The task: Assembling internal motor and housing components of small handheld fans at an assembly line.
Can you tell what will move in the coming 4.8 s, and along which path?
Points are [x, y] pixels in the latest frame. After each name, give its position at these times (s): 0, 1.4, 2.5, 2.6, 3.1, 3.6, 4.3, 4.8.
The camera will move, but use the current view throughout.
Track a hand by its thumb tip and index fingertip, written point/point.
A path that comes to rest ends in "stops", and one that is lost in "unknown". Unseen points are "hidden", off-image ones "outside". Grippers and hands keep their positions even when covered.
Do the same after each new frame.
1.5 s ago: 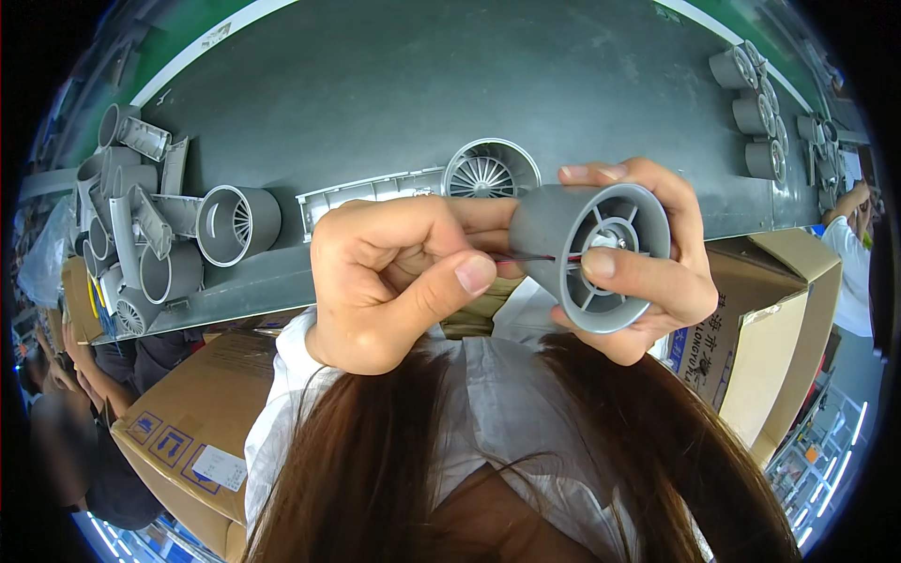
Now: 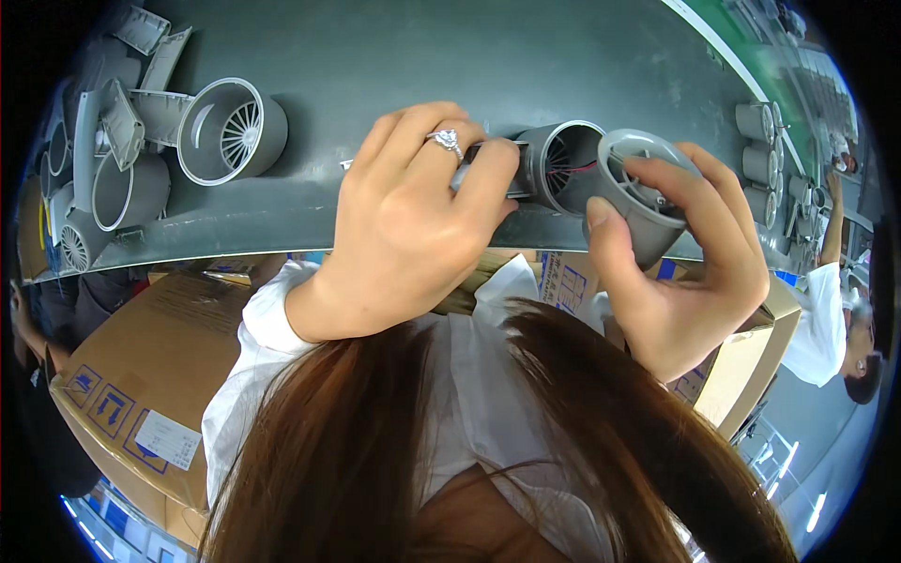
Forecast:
gray cylindrical motor insert with wires: [643, 190] [603, 171] [593, 156] [590, 157] [582, 167] [580, 172] [573, 245] [568, 237]
gray fan housing with handle: [527, 167] [527, 167] [523, 164] [521, 164] [516, 165] [516, 166] [518, 197] [513, 188]
left hand: [482, 199]/[502, 151] [494, 183]/[488, 169] [497, 166]/[484, 159] [495, 166]/[480, 160] [484, 176]/[471, 170] [471, 168]/[490, 153] [470, 230]/[456, 228] [462, 228]/[446, 217]
right hand: [616, 219]/[641, 170] [548, 247]/[620, 199] [598, 213]/[627, 173] [594, 216]/[623, 175] [592, 229]/[620, 188] [596, 239]/[620, 194] [530, 309]/[602, 244] [524, 300]/[606, 165]

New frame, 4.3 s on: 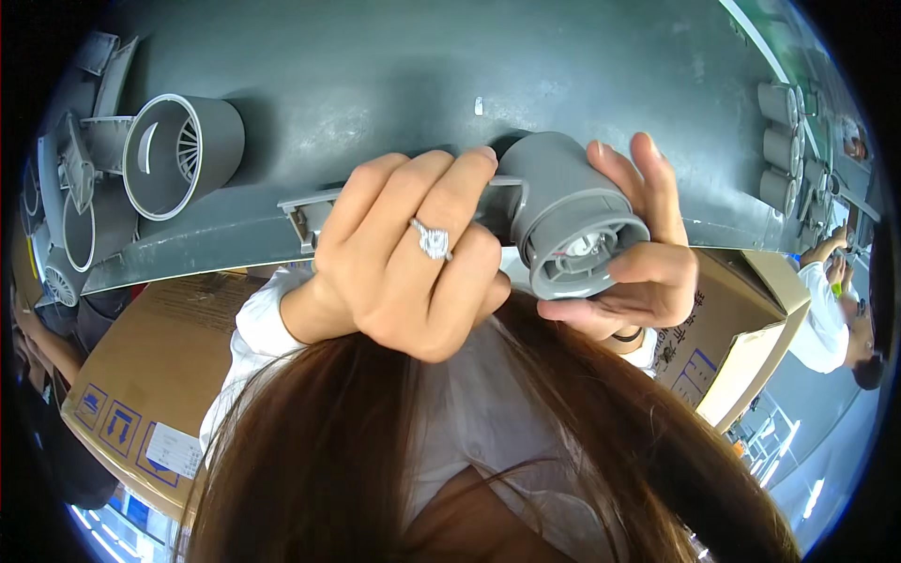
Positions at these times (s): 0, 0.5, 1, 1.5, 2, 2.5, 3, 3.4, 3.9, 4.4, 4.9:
gray cylindrical motor insert with wires: [583, 248] [577, 241] [575, 185] [568, 185] [560, 184] [563, 161] [645, 159] [759, 234] hidden hidden hidden
gray fan housing with handle: [518, 197] [512, 186] [500, 165] [504, 176] [496, 179] [498, 172] [582, 185] [689, 238] hidden hidden hidden
left hand: [463, 230]/[445, 230] [453, 228]/[433, 218] [410, 200]/[417, 184] [377, 220]/[394, 197] [380, 216]/[400, 201] [383, 172]/[376, 175] [448, 124]/[434, 155] [522, 131]/[491, 141] unknown
right hand: [531, 316]/[616, 250] [525, 306]/[628, 160] [544, 259]/[609, 101] [532, 247]/[570, 110] [525, 242]/[555, 111] [519, 204]/[560, 84] [606, 180]/[628, 74] [712, 187]/[737, 115] [623, 35]/outside [552, 51]/[581, 15] [528, 83]/[570, 34]

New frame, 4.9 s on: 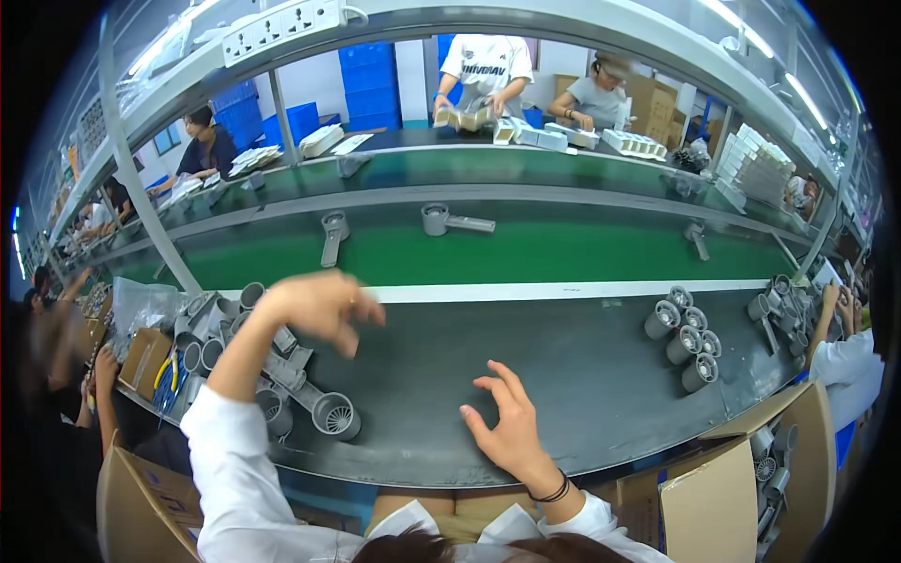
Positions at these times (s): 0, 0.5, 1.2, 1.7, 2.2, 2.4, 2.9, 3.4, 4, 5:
gray fan housing with handle: [321, 407] [343, 424] [414, 411] [407, 401] [365, 398] [354, 390] [376, 358] [389, 357] [419, 408] [468, 416]
gray cylindrical motor insert with wires: [660, 321] [660, 321] [660, 321] [673, 315] [603, 324] [536, 343] [498, 350] [490, 351] [487, 370] [532, 364]
left hand: [339, 346]/[374, 315] [330, 442]/[380, 407] [407, 439]/[430, 378] [397, 404]/[443, 405] [381, 463]/[413, 386] [385, 453]/[400, 366] [364, 345]/[403, 342] [392, 355]/[399, 354] [413, 432]/[431, 379] [471, 418]/[468, 367]
right hand: [465, 411]/[477, 385] [491, 405]/[504, 380] [664, 349]/[687, 330] [664, 331]/[679, 303] [600, 329]/[615, 307] [536, 359]/[542, 326] [493, 368]/[500, 326] [491, 374]/[478, 325] [512, 391]/[472, 361] [501, 389]/[533, 327]

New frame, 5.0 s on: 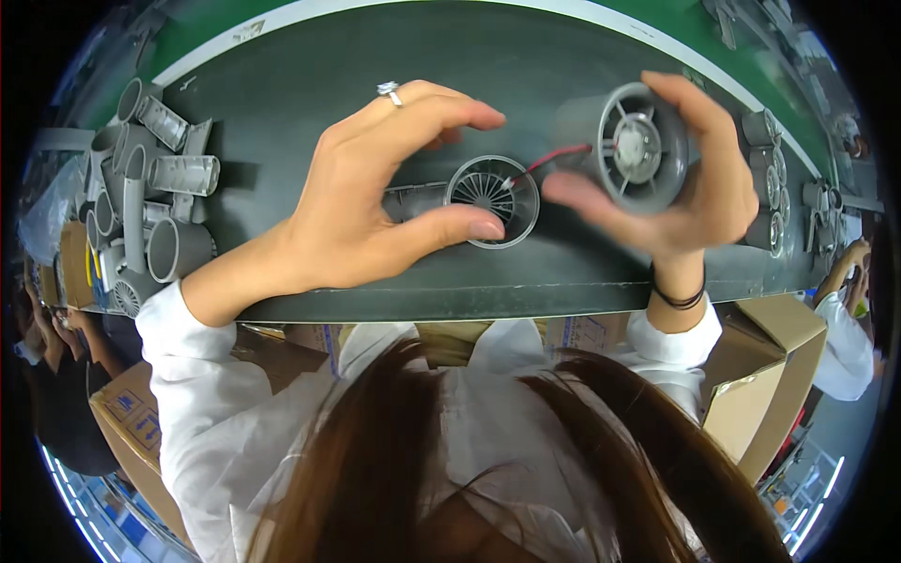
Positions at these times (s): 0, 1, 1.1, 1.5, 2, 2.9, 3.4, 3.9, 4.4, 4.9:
gray fan housing with handle: [458, 201] [458, 201] [458, 201] [458, 201] [458, 201] [459, 217] [473, 204] [480, 199] [473, 213] [473, 222]
gray cylindrical motor insert with wires: [633, 148] [577, 211] [570, 211] [555, 224] [548, 223] [558, 186] [525, 195] [525, 194] [497, 195] [496, 194]
left hand: [490, 230]/[493, 120] [446, 228]/[427, 253] [442, 224]/[421, 255] [430, 224]/[408, 255] [423, 235]/[397, 251] [444, 248]/[435, 185] [458, 245]/[457, 208] [444, 217]/[454, 202] [443, 203]/[441, 194] [443, 210]/[436, 194]
right hand: [550, 172]/[655, 78] [509, 240]/[605, 119] [503, 240]/[593, 124] [495, 251]/[540, 180] [502, 264]/[504, 229] [530, 208]/[528, 169] [502, 214]/[492, 184] [491, 220]/[490, 182] [500, 257]/[522, 196] [526, 250]/[554, 177]

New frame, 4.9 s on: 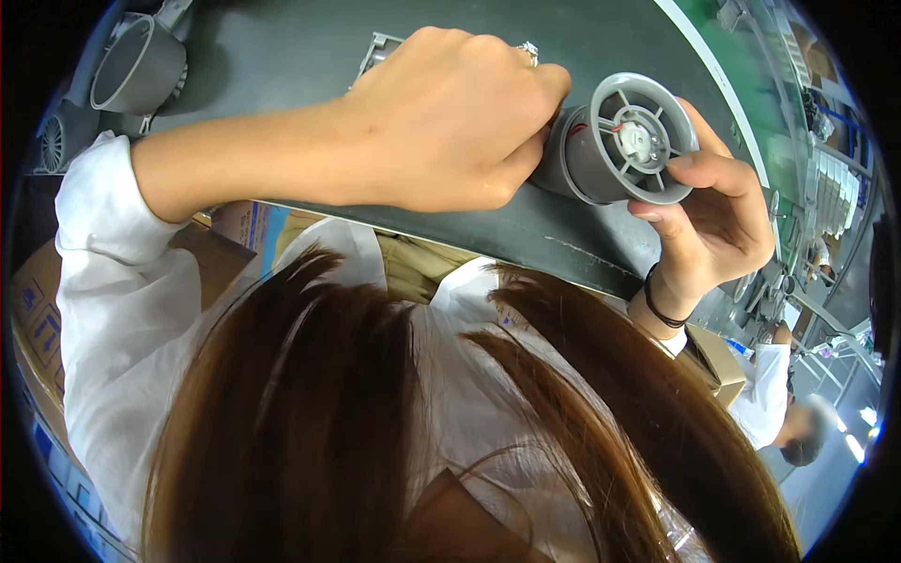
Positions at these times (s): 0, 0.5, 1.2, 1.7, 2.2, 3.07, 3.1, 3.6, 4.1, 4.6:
gray fan housing with handle: [550, 152] [541, 149] [534, 144] [535, 146] [534, 149] [520, 138] [518, 136] [515, 141] [507, 117] [510, 115]
gray cylindrical motor insert with wires: [633, 141] [621, 142] [600, 142] [588, 151] [595, 155] [579, 185] [582, 185] [568, 187] [572, 126] [571, 122]
left hand: [513, 124]/[506, 105] [502, 122]/[527, 92] [497, 114]/[506, 95] [476, 123]/[481, 107] [472, 122]/[470, 116] [422, 167]/[447, 148] [421, 164]/[443, 145] [420, 167]/[431, 145] [438, 129]/[442, 124] [464, 128]/[446, 119]
right hand: [611, 206]/[666, 154] [589, 202]/[650, 178] [564, 204]/[629, 176] [536, 205]/[616, 180] [551, 212]/[625, 184] [520, 244]/[594, 192] [517, 241]/[589, 184] [518, 249]/[621, 126] [537, 179]/[598, 77] [503, 158]/[572, 50]

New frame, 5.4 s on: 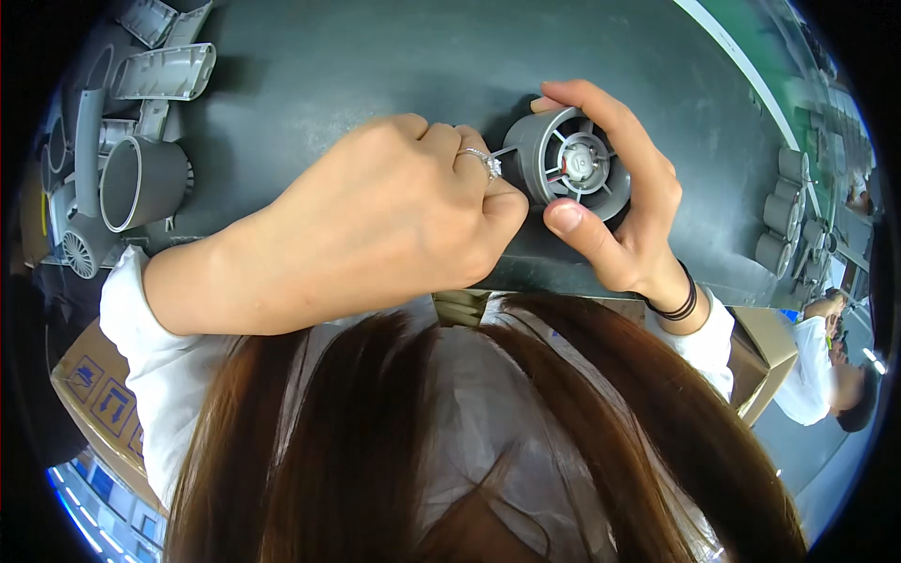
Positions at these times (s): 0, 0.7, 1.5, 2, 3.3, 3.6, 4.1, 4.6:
gray fan housing with handle: [512, 160] [517, 176] [508, 190] hidden hidden hidden hidden hidden
gray fan housing with handle: [148, 75] [148, 75] [148, 75] [148, 75] outside hidden [684, 84] [612, 58]
left hand: [427, 210]/[437, 198] [407, 219]/[418, 208] [421, 188]/[391, 201] unknown
right hand: [545, 209]/[557, 91] [544, 197]/[559, 95] [525, 195]/[582, 92] [577, 157]/[617, 93] [669, 115]/[697, 87] [664, 140]/[716, 93] [704, 212]/[753, 64] [770, 119]/[794, 104]

